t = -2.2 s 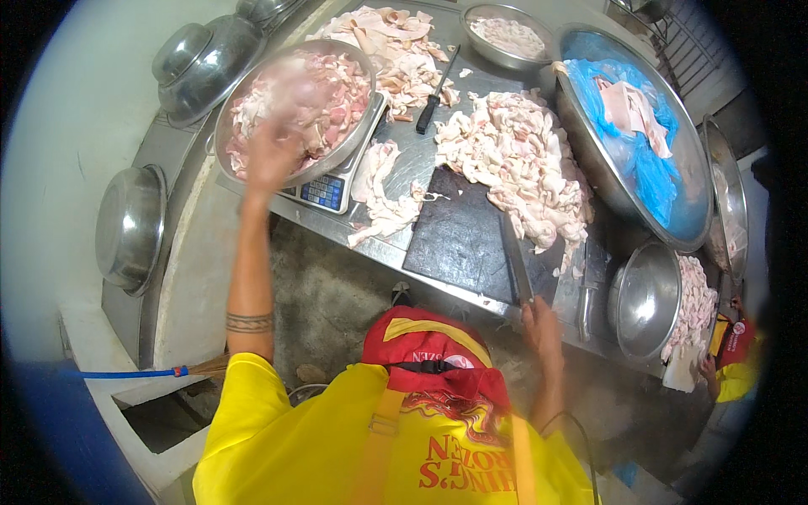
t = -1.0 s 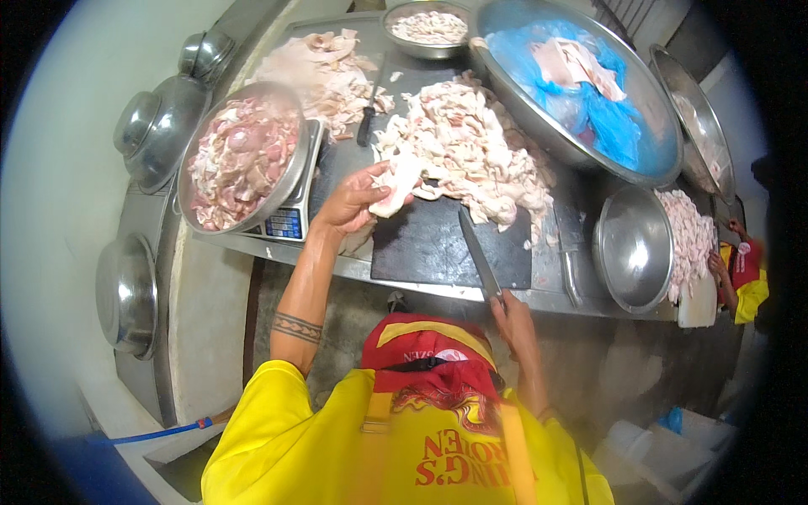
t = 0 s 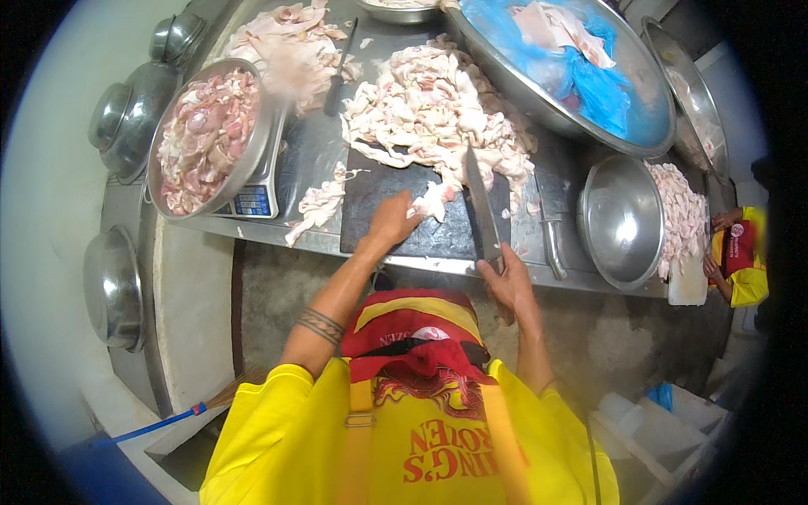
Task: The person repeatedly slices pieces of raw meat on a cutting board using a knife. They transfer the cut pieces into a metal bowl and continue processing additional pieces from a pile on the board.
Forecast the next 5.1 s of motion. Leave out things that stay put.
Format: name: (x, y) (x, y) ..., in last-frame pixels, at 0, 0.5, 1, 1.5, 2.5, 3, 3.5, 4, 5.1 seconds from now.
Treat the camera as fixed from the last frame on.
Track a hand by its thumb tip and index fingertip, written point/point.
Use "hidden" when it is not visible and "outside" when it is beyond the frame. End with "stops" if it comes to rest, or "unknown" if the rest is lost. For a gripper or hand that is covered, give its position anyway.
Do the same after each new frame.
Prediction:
large knife with wooden handle: (486, 221) (405, 222) (400, 222) (419, 252) (451, 220) (407, 215) (408, 233) (400, 224) (485, 219)
wide strip of white fatty meat: (432, 202) (395, 234) (392, 240) (378, 225) (392, 216) (388, 224) (368, 213) (386, 258) hidden
small pink meat trimming: hidden hidden hidden hidden hidden hidden (393, 216) (393, 216) (437, 210)
left hand: (421, 219)/(405, 204) (394, 237)/(395, 250) (386, 243)/(391, 262) (357, 217)/(358, 228) (389, 226)/(390, 238) (380, 230)/(386, 240) (353, 207)/(358, 217) (375, 255)/(380, 263) (442, 232)/(442, 213)
right hand: (486, 258)/(494, 253) (436, 272)/(432, 254) (431, 272)/(428, 252) (458, 310)/(453, 284) (455, 267)/(464, 259) (437, 264)/(436, 249) (442, 288)/(441, 270) (428, 283)/(428, 269) (477, 267)/(490, 254)

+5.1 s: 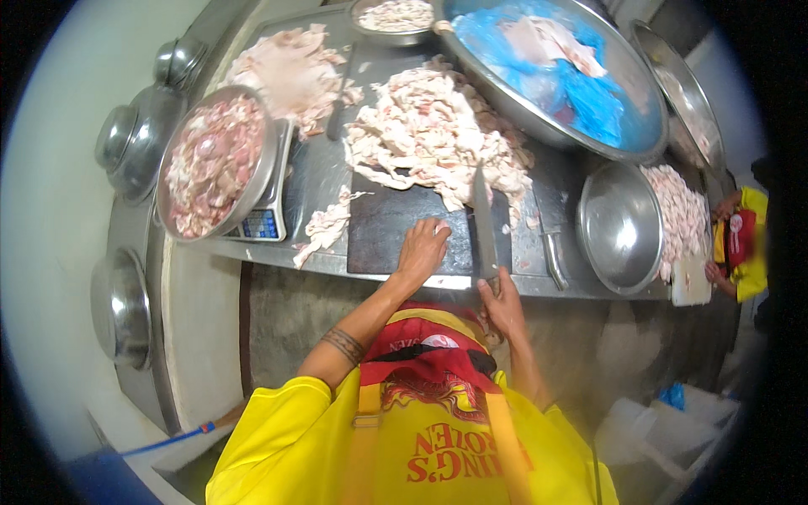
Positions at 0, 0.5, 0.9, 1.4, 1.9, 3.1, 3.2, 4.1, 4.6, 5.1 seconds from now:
large knife with wooden handle: (486, 235) (456, 245) (437, 246) (460, 249) (465, 254) (417, 258) (419, 260) (462, 222) (467, 208) (459, 233)
small pink meat trimming: (439, 229) (304, 202) hidden hidden hidden hidden hidden hidden hidden hidden
folded piece of white fatty meat: (328, 223) (328, 223) (328, 223) (331, 211) (415, 219) (417, 235) (420, 234) (424, 229) hidden hidden
narrow strip of fatty meat: (307, 250) (307, 250) (307, 250) (307, 250) (307, 250) (307, 250) (307, 250) (307, 250) (330, 243) (395, 230)
left hand: (445, 250)/(444, 231) (316, 201)/(312, 196) (195, 178)/(190, 168) (335, 211)/(334, 208) (388, 242)/(395, 210) (398, 250)/(391, 245) (399, 250)/(393, 246) (391, 233)/(391, 229) (338, 233)/(334, 232) (371, 236)/(373, 227)
right hand: (480, 283)/(492, 269) (464, 289)/(473, 277) (453, 290)/(459, 279) (470, 294)/(481, 284) (472, 295)/(483, 285) (439, 299)/(448, 292) (440, 302)/(450, 296) (472, 267)/(482, 265) (489, 247)/(501, 243) (470, 273)/(482, 273)

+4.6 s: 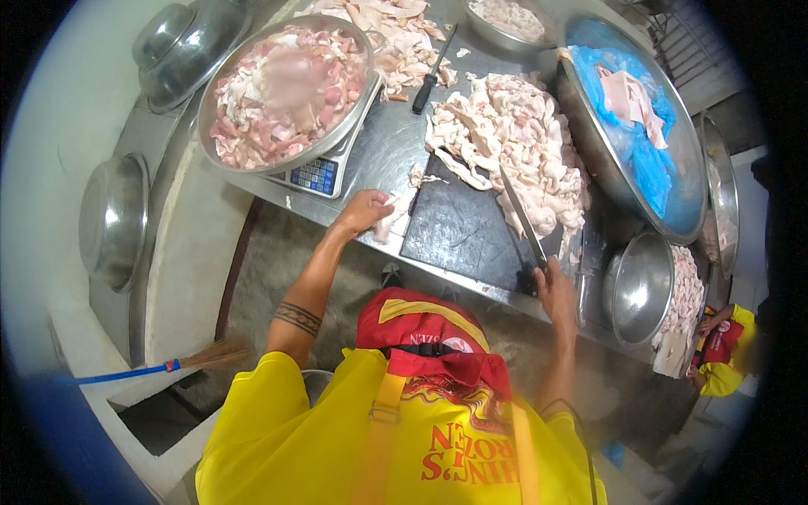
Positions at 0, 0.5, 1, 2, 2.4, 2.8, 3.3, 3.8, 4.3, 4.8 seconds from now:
large knife with wooden handle: (528, 227) (514, 249) (484, 248) (462, 262) (494, 265) (511, 264) (500, 257) stops
narrow strip of fatty meat: (386, 217) (460, 227) (459, 227) (402, 211) (459, 198) hidden hidden hidden hidden hidden
small tan meat trimming: hidden hidden hidden (463, 233) (463, 233) (448, 232) (218, 62) hidden hidden hidden
left hand: (393, 209)/(388, 205) (434, 225)/(439, 216) (449, 242)/(436, 241) (399, 220)/(392, 225) (457, 226)/(453, 208) (456, 260)/(460, 242) (236, 68)/(228, 52) (363, 218)/(356, 210) (338, 180)/(346, 165) (404, 178)/(411, 162)
right hand: (537, 271)/(546, 270) (514, 289)/(522, 292) (496, 293)/(508, 284) (495, 311)/(495, 301) (501, 310)/(510, 303) (510, 312)/(520, 305) (499, 305)/(509, 299) stops

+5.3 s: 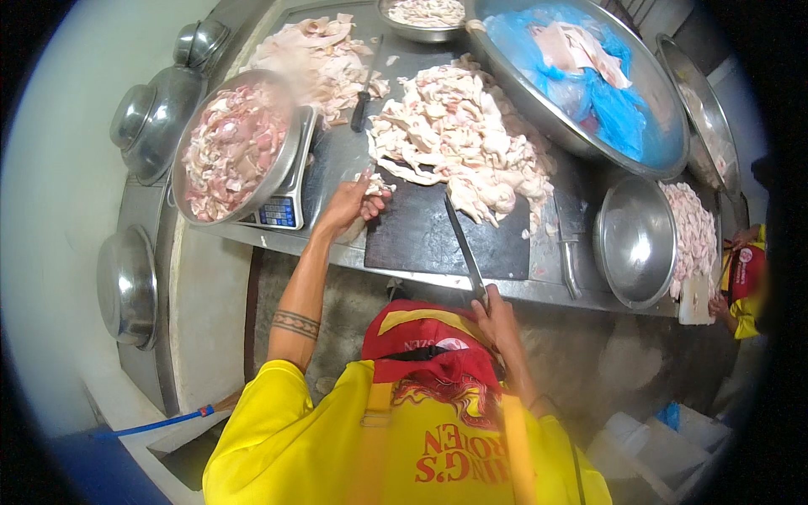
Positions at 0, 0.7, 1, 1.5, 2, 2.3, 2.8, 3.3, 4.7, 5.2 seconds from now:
large knife with wooden handle: (468, 256) (468, 253) (467, 252) (470, 249) (470, 248) (470, 253) (462, 263) (543, 295) (517, 281) (500, 244)
ragged scrap of fat: (377, 186) (421, 232) (429, 223) (356, 181) hidden hidden hidden hidden hidden hidden
small white lump of fat: (352, 222) (352, 222) (352, 222) (352, 222) (357, 217) (348, 227) (402, 164) hidden hidden hidden
left hand: (367, 172)/(383, 196) (424, 232)/(425, 229) (420, 216)/(432, 210) (355, 192)/(360, 179) (368, 232)/(364, 204) (359, 234)/(358, 224) (412, 174)/(410, 162) (466, 247)/(468, 204) (470, 89)/(451, 103) (449, 97)/(442, 89)
right hand: (475, 303)/(487, 295) (477, 299)/(488, 290) (478, 298)/(489, 290) (480, 297)/(490, 290) (482, 298)/(493, 291) (475, 300)/(488, 295) (459, 317)/(473, 316) (518, 329)/(527, 327) (533, 316)/(537, 308) (521, 272)/(523, 252)

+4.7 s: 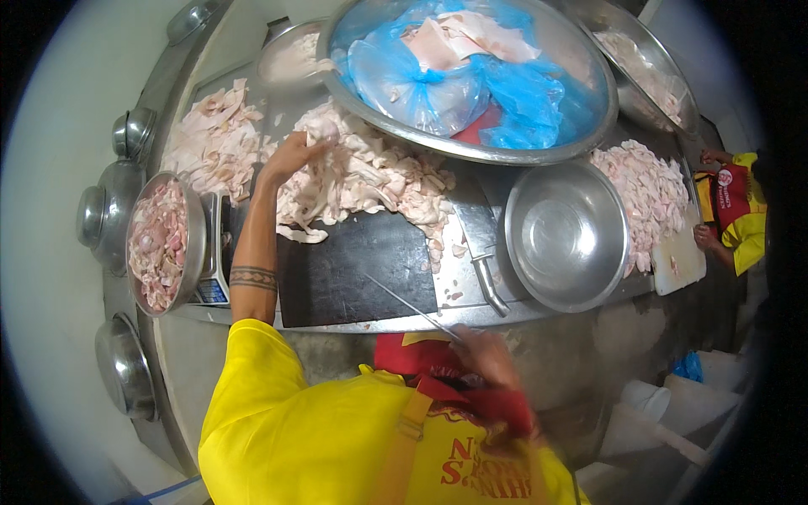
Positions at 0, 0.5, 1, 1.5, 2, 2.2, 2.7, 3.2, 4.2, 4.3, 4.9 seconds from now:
large knife with wooden handle: (423, 316) (399, 282) (406, 283) stops
handful of raw fatty meat strips: hidden hidden hidden hidden hidden hidden hidden (652, 103) (643, 113) (643, 114) (670, 87)
left hand: (330, 136)/(319, 155) (318, 149)/(315, 140) (507, 146)/(509, 139) (620, 198)/(616, 176) (612, 187)/(603, 176) (639, 173)/(635, 165) (662, 127)/(659, 124) (655, 96)/(656, 94) (643, 116)/(644, 103) (642, 116)/(642, 104) (667, 85)/(671, 87)
right hand: (454, 344)/(459, 334) (435, 302)/(432, 281) (512, 324)/(512, 316) (611, 313)/(605, 316) (607, 290)/(603, 299) (609, 289)/(605, 298) (611, 305)/(606, 308) unknown

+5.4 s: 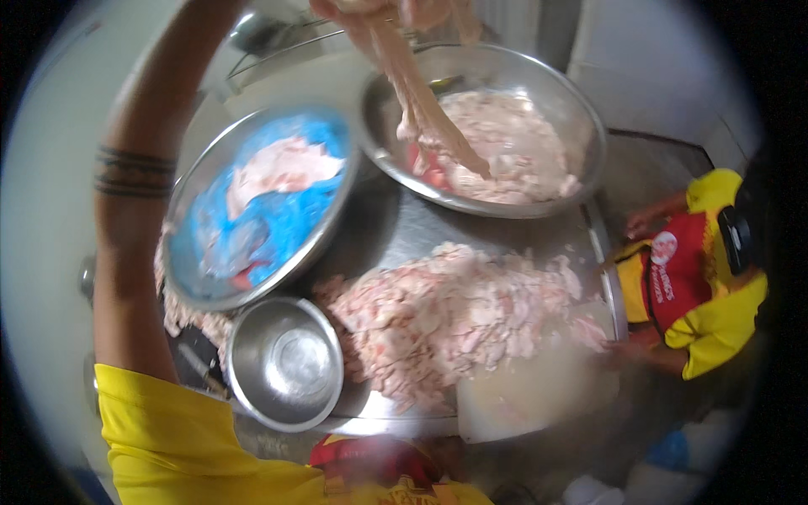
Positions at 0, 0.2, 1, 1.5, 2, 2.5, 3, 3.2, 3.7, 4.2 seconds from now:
handful of raw fatty meat strips: (410, 69) (253, 129) (168, 344) stops
small pale pink meat strip: hidden hidden (159, 358) (159, 358) (161, 356) (156, 353) (134, 339) (115, 325) (127, 324) (200, 358)
left hand: outside (128, 57)/(142, 23) (189, 363)/(180, 345) (184, 384)/(182, 376) (165, 363)/(165, 361) (159, 352)/(160, 347) (136, 339)/(139, 336) (118, 324)/(124, 327) (130, 323)/(131, 317) (205, 361)/(203, 356)
right hand: (431, 435)/(438, 435) (437, 432)/(441, 434) (271, 449)/(282, 446) (231, 389)/(227, 375) (241, 396)/(239, 385) (234, 401)/(233, 391) (214, 391)/(226, 388) (211, 392)/(221, 395) (223, 402)/(229, 401) (221, 404)/(232, 402)

